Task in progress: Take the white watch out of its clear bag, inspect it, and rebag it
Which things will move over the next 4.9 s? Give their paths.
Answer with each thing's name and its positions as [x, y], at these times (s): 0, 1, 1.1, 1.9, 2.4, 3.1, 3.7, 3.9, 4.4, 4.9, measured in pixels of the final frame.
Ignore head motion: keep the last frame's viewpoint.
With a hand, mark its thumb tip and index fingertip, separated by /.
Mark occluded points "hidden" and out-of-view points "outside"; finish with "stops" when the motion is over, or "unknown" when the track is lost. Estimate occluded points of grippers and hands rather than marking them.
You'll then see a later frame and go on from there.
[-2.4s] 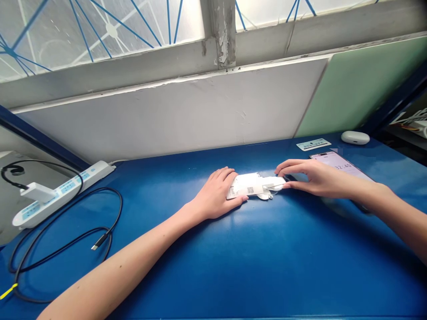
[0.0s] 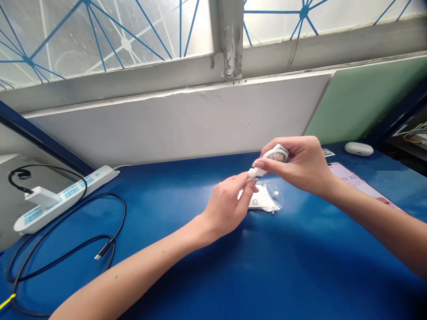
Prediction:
white wristwatch: [272, 157] [254, 167] [254, 167] [254, 164] [252, 167] [259, 175] [255, 172] [255, 172] [269, 160] [250, 163]
left hand: [254, 183]/[260, 190] [263, 184]/[274, 198] [264, 183]/[273, 197] [263, 186]/[276, 199] [261, 186]/[276, 196] [270, 192]/[274, 197] [274, 200]/[283, 202] [272, 199]/[282, 198] [282, 219]/[286, 196] [260, 186]/[259, 171]
right hand: [251, 164]/[263, 168] [250, 149]/[233, 156] [248, 151]/[232, 160] [257, 139]/[233, 160] [258, 144]/[231, 160] [249, 144]/[248, 161] [243, 162]/[232, 162] [243, 161]/[232, 164] [266, 138]/[255, 144] [249, 152]/[251, 157]

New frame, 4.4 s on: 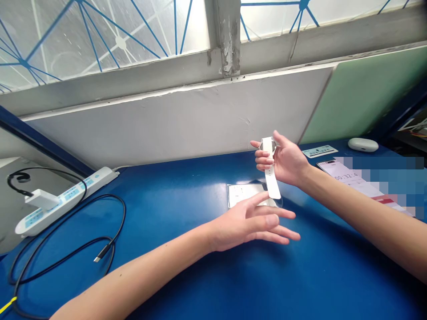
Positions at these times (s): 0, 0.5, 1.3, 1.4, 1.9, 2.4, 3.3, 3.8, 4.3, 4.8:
white wristwatch: [269, 158] [249, 162] [249, 170] [250, 171] [252, 172] [252, 171] [249, 168] [263, 189] [272, 190] [273, 193]
clear plastic bag with white label: [250, 195] [250, 195] [250, 195] [250, 195] [250, 195] [250, 195] [250, 195] [260, 204] [259, 197] [259, 197]
left hand: [283, 220]/[287, 195] [260, 185]/[259, 170] [267, 187]/[273, 193] [270, 188]/[274, 195] [271, 193]/[277, 201] [267, 187]/[275, 200] [257, 179]/[263, 189] [251, 194]/[256, 189] [258, 209]/[257, 190] [254, 206]/[257, 188]
right hand: [266, 135]/[254, 142] [248, 150]/[250, 155] [243, 159]/[240, 164] [243, 161]/[241, 166] [255, 139]/[228, 162] [260, 135]/[229, 159] [250, 144]/[231, 159] [275, 201]/[259, 188] [290, 201]/[273, 188] [287, 203]/[271, 190]

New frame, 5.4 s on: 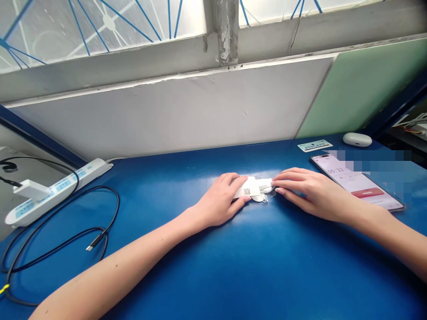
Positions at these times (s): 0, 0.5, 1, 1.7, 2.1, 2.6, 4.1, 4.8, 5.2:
white wristwatch: [264, 186] [260, 187] hidden hidden hidden hidden hidden hidden [262, 203]
left hand: [250, 199]/[250, 180] [250, 199]/[250, 181] [250, 200]/[249, 181] [249, 205]/[248, 179] [249, 205]/[250, 180] [249, 205]/[249, 180] [252, 203]/[249, 179] [251, 206]/[242, 174] [254, 206]/[249, 183]
right hand: [281, 193]/[269, 189] [275, 196]/[264, 185] [265, 209]/[256, 197] [267, 206]/[254, 185] [267, 201]/[254, 184] [268, 201]/[255, 187] [265, 198]/[246, 186] [266, 187]/[252, 182] [265, 186]/[254, 180]

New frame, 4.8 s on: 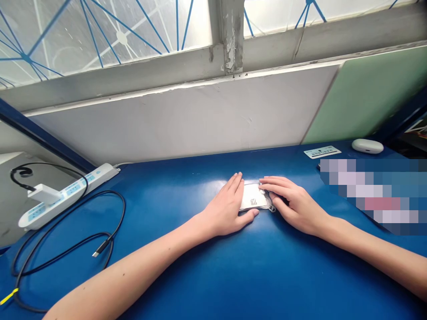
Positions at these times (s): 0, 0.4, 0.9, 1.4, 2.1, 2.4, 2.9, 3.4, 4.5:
white wristwatch: hidden [269, 211] [272, 186] [258, 199] stops
clear plastic bag with white label: [255, 196] [258, 201] [267, 188] [262, 203] [260, 201] [260, 202] [262, 203] [261, 202] [260, 200]
left hand: [257, 214]/[247, 181] [260, 215]/[255, 190] [255, 206]/[255, 183] [263, 238]/[259, 179] [261, 228]/[253, 182] [261, 231]/[256, 185] [260, 230]/[255, 186] [259, 228]/[252, 181] [259, 225]/[249, 181]
right hand: [273, 195]/[258, 189] [272, 193]/[260, 187] [285, 174]/[281, 178] [274, 180]/[266, 179] [271, 216]/[259, 181] [271, 219]/[261, 179] [273, 219]/[264, 181] [272, 219]/[264, 179] [272, 215]/[263, 179]

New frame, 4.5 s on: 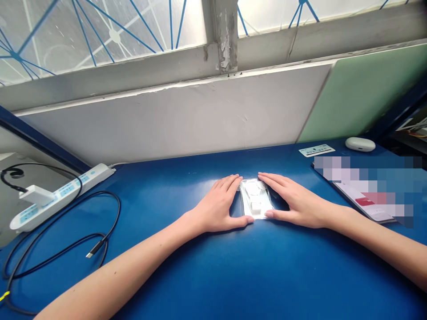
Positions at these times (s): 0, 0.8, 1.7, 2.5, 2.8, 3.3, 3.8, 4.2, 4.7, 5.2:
clear plastic bag with white label: [256, 198] [249, 190] [251, 192] [249, 193] [251, 193] [251, 191] [254, 189] [254, 190] stops
left hand: [254, 223]/[245, 179] [234, 189]/[237, 179] [248, 214]/[241, 180] [247, 211]/[239, 179] [247, 211]/[237, 180] [241, 196]/[238, 182] [239, 198]/[234, 164] [242, 207]/[240, 175] [244, 206]/[240, 178] [244, 207]/[240, 182]
right hand: [266, 213]/[258, 177] [270, 195]/[260, 182] [269, 205]/[258, 176] [269, 206]/[258, 176] [269, 207]/[260, 178] [273, 198]/[257, 185] [273, 185]/[264, 172] [274, 185]/[262, 174] [269, 202]/[261, 180] [268, 205]/[262, 179]

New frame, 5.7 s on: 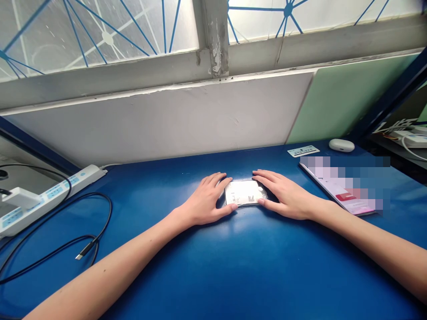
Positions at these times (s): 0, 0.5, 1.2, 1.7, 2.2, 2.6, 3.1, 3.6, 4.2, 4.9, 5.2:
left hand: [236, 208]/[233, 180] [237, 210]/[234, 184] [240, 210]/[236, 186] [234, 207]/[232, 185] [235, 206]/[232, 183] [243, 213]/[234, 184] [241, 210]/[236, 186] stops
right hand: [258, 201]/[250, 180] [255, 197]/[249, 182] [266, 193]/[251, 177] [268, 189]/[253, 184] [260, 190]/[255, 187] [260, 192]/[253, 190] [259, 194]/[252, 192] [258, 200]/[255, 199] [258, 197]/[255, 196] [258, 197]/[252, 188] [258, 198]/[253, 193]

